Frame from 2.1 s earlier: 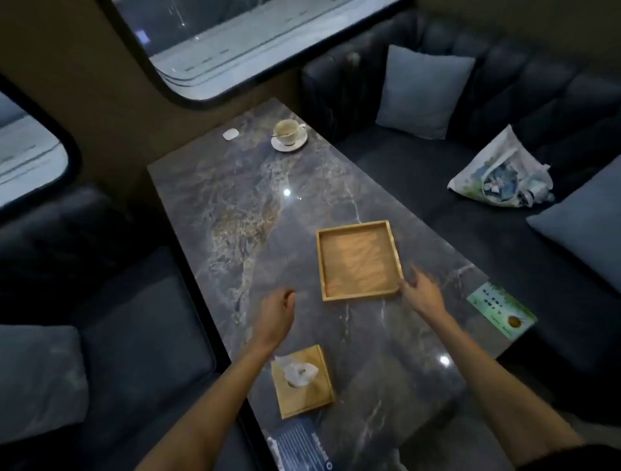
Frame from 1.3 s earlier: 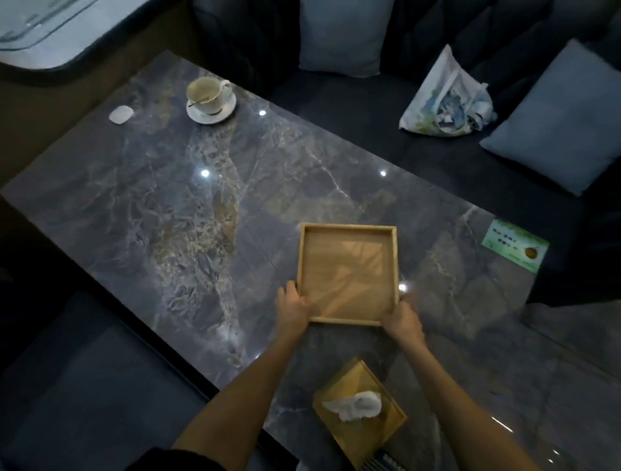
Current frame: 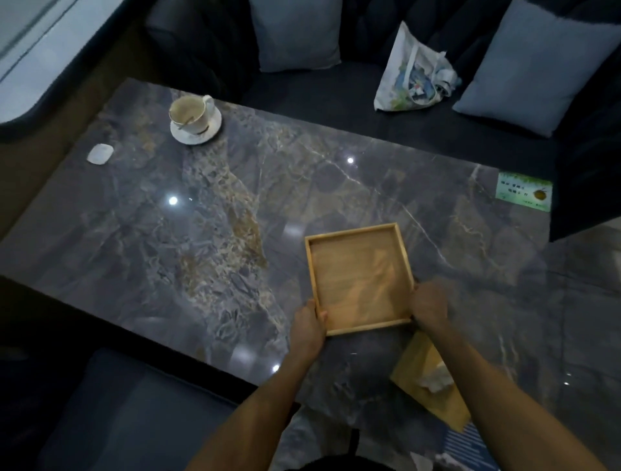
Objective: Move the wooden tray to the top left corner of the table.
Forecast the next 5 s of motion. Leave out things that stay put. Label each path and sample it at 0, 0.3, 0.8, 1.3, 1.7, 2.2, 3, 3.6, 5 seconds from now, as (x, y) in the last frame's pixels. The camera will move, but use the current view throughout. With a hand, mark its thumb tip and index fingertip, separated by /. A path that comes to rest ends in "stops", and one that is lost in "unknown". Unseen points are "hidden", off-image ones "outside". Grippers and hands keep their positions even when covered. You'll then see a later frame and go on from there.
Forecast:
square wooden tray: (360, 279) (357, 278) (354, 277) (354, 279) (356, 278) (347, 274) (270, 250) (193, 232) (111, 220)
left hand: (324, 311)/(316, 311) (324, 310)/(316, 311) (323, 313)/(319, 312) (323, 312)/(318, 312) (322, 314)/(323, 316) (308, 299)/(302, 298) (205, 271)/(205, 268) (120, 259)/(125, 257) (65, 236)/(43, 235)
right hand: (420, 288)/(417, 294) (422, 288)/(421, 290) (423, 292)/(417, 295) (418, 291)/(416, 296) (418, 291)/(412, 296) (398, 292)/(395, 294) (295, 258)/(299, 260) (204, 218)/(210, 220) (99, 162)/(108, 167)

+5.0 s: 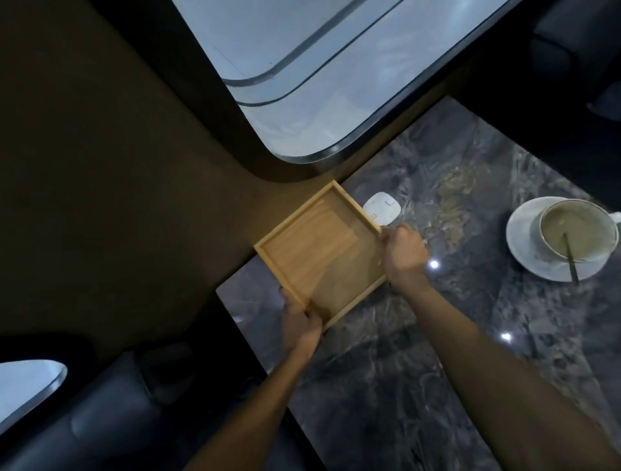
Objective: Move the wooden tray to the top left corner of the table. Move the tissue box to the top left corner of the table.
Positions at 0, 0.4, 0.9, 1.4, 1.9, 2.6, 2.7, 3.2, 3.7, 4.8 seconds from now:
left hand: (309, 311)/(283, 288) (321, 300)/(281, 283) (314, 335)/(312, 303) outside/(478, 464) outside outside outside outside outside outside
right hand: (388, 232)/(386, 235) (376, 237)/(388, 225) (359, 309)/(373, 276) outside/(605, 466) outside outside outside outside outside outside

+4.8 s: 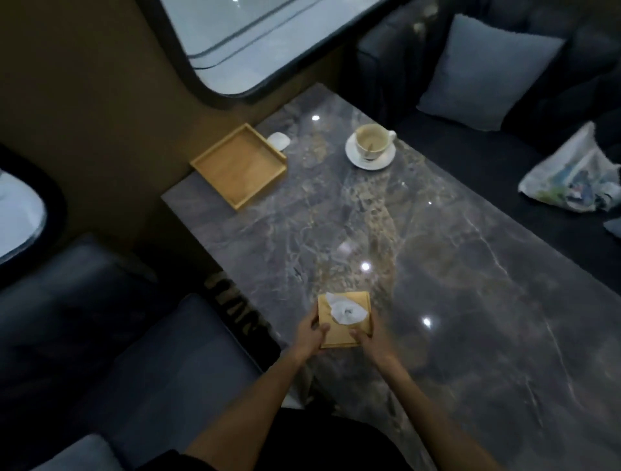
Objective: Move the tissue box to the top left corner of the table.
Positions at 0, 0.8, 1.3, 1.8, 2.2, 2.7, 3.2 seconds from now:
square wooden tray: (240, 165) (240, 165) (240, 165) (240, 165) (240, 165) (252, 178) (251, 177)
wooden tissue box: (344, 319) (216, 237) (169, 198) (165, 172) (166, 167) (175, 176) (175, 177)
left hand: (328, 325)/(321, 304) (213, 255)/(209, 247) (168, 216)/(164, 208) (167, 191)/(163, 188) (164, 187)/(162, 183) (167, 191)/(162, 188) (167, 192)/(161, 189)
right hand: (350, 330)/(364, 308) (235, 243)/(245, 222) (190, 206)/(201, 183) (182, 174)/(202, 158) (180, 170)/(205, 155) (260, 169)/(276, 176) (258, 163)/(273, 174)

